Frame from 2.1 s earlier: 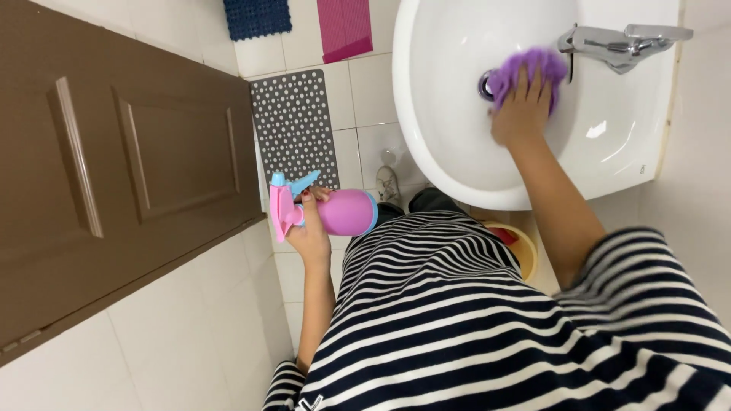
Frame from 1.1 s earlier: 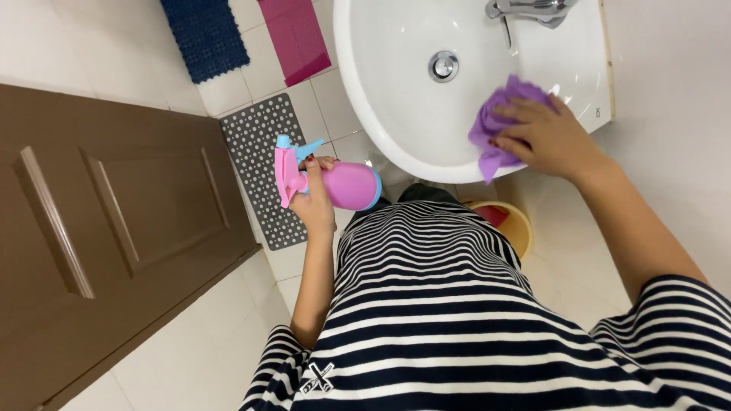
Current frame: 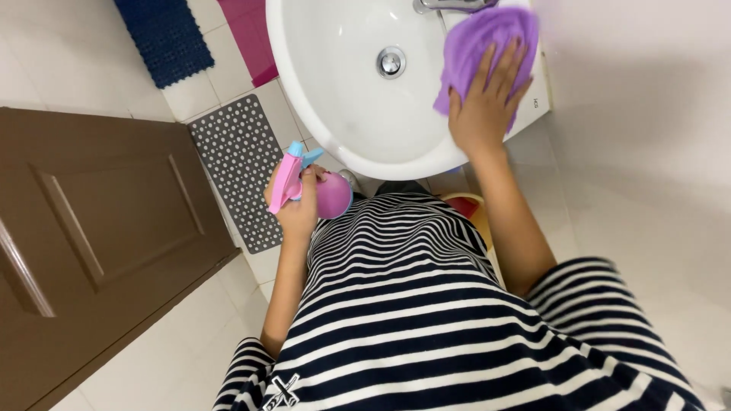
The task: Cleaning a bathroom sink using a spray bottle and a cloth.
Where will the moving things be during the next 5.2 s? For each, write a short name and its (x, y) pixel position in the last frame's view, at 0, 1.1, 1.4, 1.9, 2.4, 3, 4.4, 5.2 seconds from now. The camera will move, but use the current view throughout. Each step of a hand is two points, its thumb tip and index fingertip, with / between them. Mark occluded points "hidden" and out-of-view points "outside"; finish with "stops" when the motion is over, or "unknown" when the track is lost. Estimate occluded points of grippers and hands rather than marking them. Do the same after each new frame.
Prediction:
pink spray bottle: (316, 188) (326, 176) (328, 172) (325, 171) (321, 177) (315, 175) (288, 218) (275, 246)
purple cloth: (485, 57) (495, 55) (460, 72) (524, 47) (505, 38) (469, 108) (433, 166) (294, 34)
left hand: (308, 166)/(313, 165) (320, 154)/(325, 157) (317, 144)/(323, 147) (304, 142)/(313, 142) (300, 149)/(308, 150) (296, 149)/(304, 146) (270, 197)/(280, 197) (254, 233)/(263, 232)
right hand: (451, 91)/(497, 50) (450, 66)/(497, 18) (450, 103)/(436, 75) (534, 47)/(560, 10) (497, 39)/(508, 22) (457, 127)/(454, 98) (426, 194)/(405, 184) (295, 43)/(288, 28)

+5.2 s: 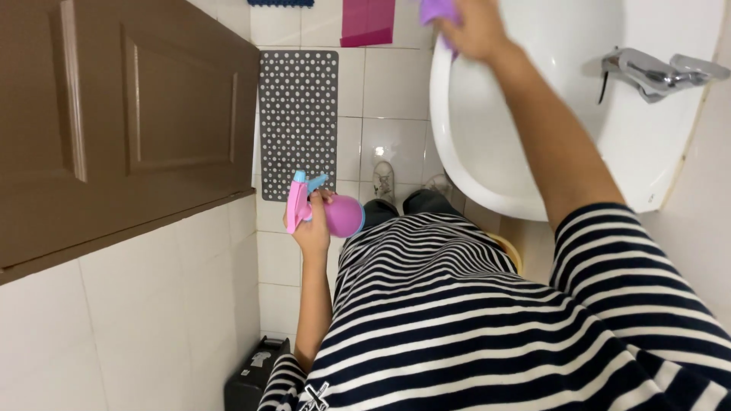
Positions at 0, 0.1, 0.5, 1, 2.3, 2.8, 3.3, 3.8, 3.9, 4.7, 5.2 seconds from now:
pink spray bottle: (329, 213) (324, 217) (323, 215) (338, 201) (350, 200) (356, 188) (361, 190) (347, 190) (348, 189) (356, 190) (356, 189)
purple cloth: (440, 14) (469, 8) (417, 76) (485, 166) (493, 151) (449, 151) (436, 72) (487, 9) (513, 9) (457, 70) (491, 143)
left hand: (315, 192)/(323, 195) (309, 197)/(318, 199) (307, 192)/(316, 197) (326, 176)/(331, 178) (348, 174)/(351, 174) (354, 163)/(358, 159) (352, 166)/(360, 173) (335, 165)/(344, 166) (336, 163)/(345, 165) (347, 166)/(353, 169) (348, 166)/(352, 166)
right hand: (436, 23)/(436, 4) outside (418, 97)/(406, 64) (480, 177)/(490, 148) (464, 166)/(490, 128) (452, 170)/(455, 160) (413, 96)/(431, 71) outside outside (433, 71)/(444, 35) (450, 177)/(449, 155)

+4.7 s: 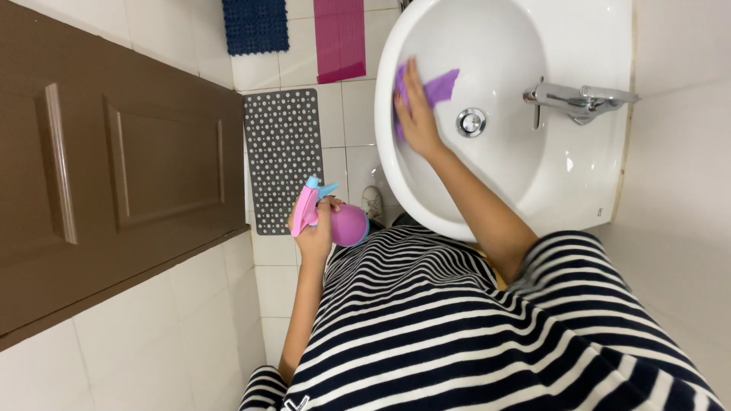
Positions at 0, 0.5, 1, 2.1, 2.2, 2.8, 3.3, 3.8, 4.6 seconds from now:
pink spray bottle: (336, 219) (336, 218) (330, 224) (329, 220) (328, 220) (342, 211) (347, 207) (335, 226) (344, 215)
purple cloth: (423, 94) (466, 159) (483, 29) (497, 21) (529, 33) (410, 147) (442, 205) (407, 86) (422, 147)
left hand: (324, 197)/(331, 199) (325, 196)/(330, 196) (317, 202)/(322, 201) (317, 197)/(323, 197) (315, 196)/(321, 195) (334, 188)/(338, 189) (343, 186)/(344, 183) (329, 204)/(330, 200) (337, 191)/(342, 193)
right hand: (400, 97)/(407, 63) (429, 196)/(427, 174) outside (508, 56)/(491, 24) (510, 70)/(507, 33) (402, 175)/(400, 146) (433, 234)/(407, 219) (403, 69)/(416, 47) (411, 151)/(412, 129)

